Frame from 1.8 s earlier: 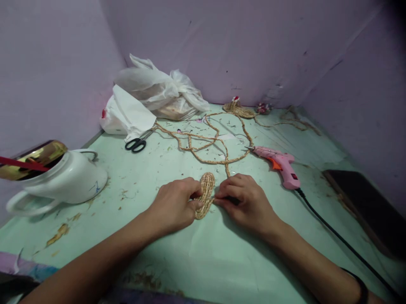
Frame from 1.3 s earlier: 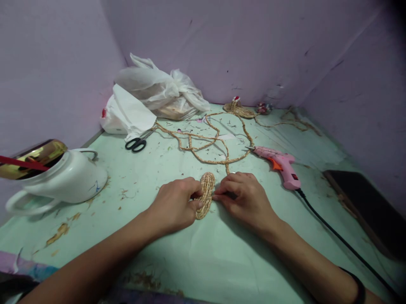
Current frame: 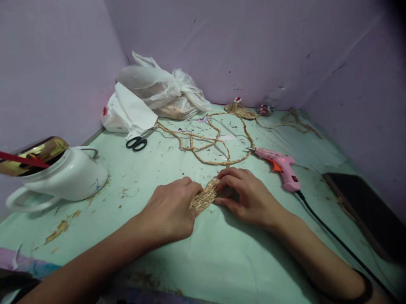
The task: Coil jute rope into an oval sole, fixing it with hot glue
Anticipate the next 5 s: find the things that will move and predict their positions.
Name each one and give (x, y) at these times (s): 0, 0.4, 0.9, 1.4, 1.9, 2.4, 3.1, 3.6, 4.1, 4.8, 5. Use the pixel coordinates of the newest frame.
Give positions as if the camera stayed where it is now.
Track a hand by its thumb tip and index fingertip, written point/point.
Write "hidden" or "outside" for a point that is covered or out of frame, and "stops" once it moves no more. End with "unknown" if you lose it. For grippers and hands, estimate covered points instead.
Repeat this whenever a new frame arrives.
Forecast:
oval coiled jute sole: (205, 197) (212, 197) (210, 197) (212, 198) (209, 197) (209, 197) (210, 197) (213, 196) (213, 186) (220, 196) (187, 177)
loose braided jute rope: (213, 149) (214, 148) (214, 149) (216, 147) (217, 145) (218, 147) (220, 145) (218, 146) (220, 145) (217, 140) (214, 123)
left hand: (194, 209)/(200, 197) (196, 199)/(200, 193) (199, 199)/(199, 193) (207, 207)/(213, 193) (203, 202)/(209, 198) (201, 200)/(207, 201) (208, 199)/(208, 203) (206, 200)/(206, 202) (200, 194)/(206, 189) (194, 205)/(220, 200) (174, 186)/(186, 179)
right hand: (217, 199)/(219, 194) (220, 205)/(228, 198) (216, 204)/(226, 201) (219, 207)/(228, 202) (221, 203)/(221, 204) (220, 203)/(219, 204) (220, 200)/(215, 206) (221, 202)/(213, 204) (249, 175)/(248, 175) (228, 140)/(228, 143) (237, 95)/(228, 99)

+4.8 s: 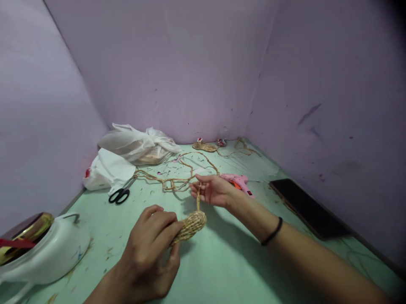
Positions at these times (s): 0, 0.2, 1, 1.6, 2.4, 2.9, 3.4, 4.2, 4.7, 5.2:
oval coiled jute sole: (188, 226) (166, 218) (153, 201) (167, 203) (167, 200) (169, 203) (170, 204) (169, 202) (168, 202) (171, 204)
loose braided jute rope: (187, 179) (183, 166) (199, 168) (197, 169) (198, 170) stops
pink hot glue gun: (237, 182) (237, 182) (237, 182) (237, 182) (237, 182) (237, 180) (234, 182) (225, 186) (218, 197) (215, 201)
left hand: (172, 240)/(186, 229) (156, 229)/(165, 219) (150, 211)/(150, 204) (162, 216)/(163, 209) (163, 214)/(160, 209) (165, 216)/(164, 211) (165, 218)/(165, 213) (165, 214)/(165, 210) (164, 213)/(164, 209) (167, 218)/(167, 213)
right hand: (195, 177)/(195, 180) (193, 146)/(189, 148) (199, 194)/(209, 201) (181, 207)/(184, 210) (197, 214)/(189, 214) (241, 190)/(244, 194) unknown

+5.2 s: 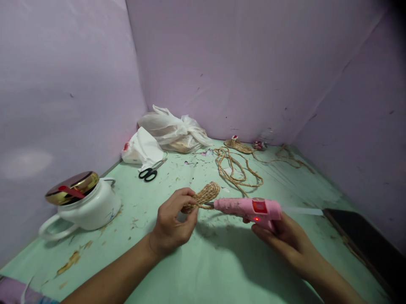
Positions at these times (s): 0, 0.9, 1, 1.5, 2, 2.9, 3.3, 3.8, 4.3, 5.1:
oval coiled jute sole: (202, 197) (203, 197) (202, 196) (200, 196) (200, 194) (200, 195) (201, 195) (202, 198) (208, 224) (209, 226)
pink hot glue gun: (252, 209) (253, 209) (253, 208) (256, 206) (260, 203) (265, 197) (267, 195) (267, 191) (282, 179) (280, 185)
left hand: (195, 209)/(197, 205) (195, 210)/(197, 207) (195, 209)/(196, 206) (193, 207)/(194, 204) (193, 204)/(193, 203) (194, 204)/(194, 204) (193, 206)/(193, 205) (194, 209)/(195, 207) (197, 229)/(202, 231) (197, 232)/(204, 230)

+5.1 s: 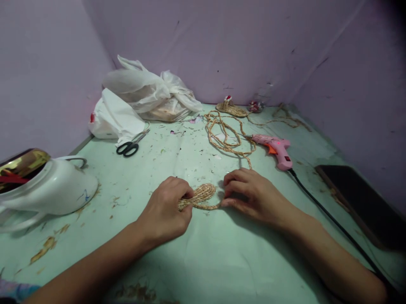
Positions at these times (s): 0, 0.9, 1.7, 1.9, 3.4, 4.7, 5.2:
oval coiled jute sole: (197, 196) (203, 201) (204, 200) (204, 201) (205, 200) (198, 202) (202, 199)
left hand: (185, 203)/(192, 200) (192, 209)/(198, 206) (191, 209)/(198, 208) (190, 209)/(197, 207) (190, 208)/(201, 204) (193, 210)/(205, 198) (198, 206)/(197, 207)
right hand: (221, 202)/(225, 199) (230, 211)/(228, 214) (227, 195)/(228, 196) (227, 194)/(227, 197) (233, 185)/(225, 189) (209, 206)/(204, 207) (211, 206)/(205, 209)

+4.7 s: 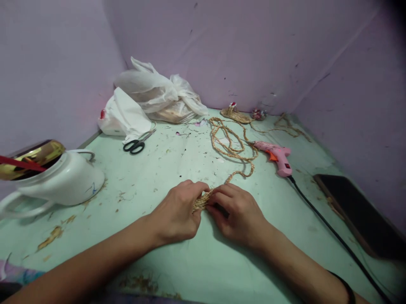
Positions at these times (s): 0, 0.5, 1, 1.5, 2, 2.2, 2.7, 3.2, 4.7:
oval coiled jute sole: (201, 202) (205, 199) (210, 200) (210, 198) (212, 196) (201, 202) (204, 201) (192, 206) (209, 201)
left hand: (196, 209)/(208, 199) (201, 206)/(200, 207) (199, 206)/(201, 208) (200, 206)/(203, 207) (203, 209)/(202, 214) (202, 205)/(200, 211) (200, 207)/(199, 214) (189, 213)/(194, 203) (203, 208)/(202, 203)
right hand: (211, 207)/(207, 207) (213, 207)/(208, 209) (220, 204)/(216, 209) (223, 203)/(216, 207) (221, 202)/(213, 206) (215, 205)/(206, 208) (218, 203)/(205, 209) (210, 204)/(201, 208) (230, 196)/(226, 198)

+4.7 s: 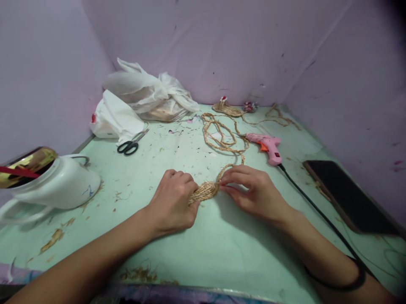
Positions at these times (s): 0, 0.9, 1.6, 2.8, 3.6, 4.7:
oval coiled jute sole: (202, 193) (198, 194) (197, 198) (196, 175) stops
loose braided jute rope: (223, 137) (228, 135) (234, 129) stops
pink hot glue gun: (266, 144) (266, 144) (266, 144) (266, 142) (274, 144) (258, 161)
left hand: (197, 200)/(197, 197) (198, 198)/(200, 196) (187, 204)/(192, 203) (182, 177)/(191, 173) stops
right hand: (221, 187)/(218, 189) (213, 193)/(205, 197) (253, 156)/(248, 159) (266, 150)/(265, 155) (284, 164)/(265, 166) (281, 183)/(264, 185)

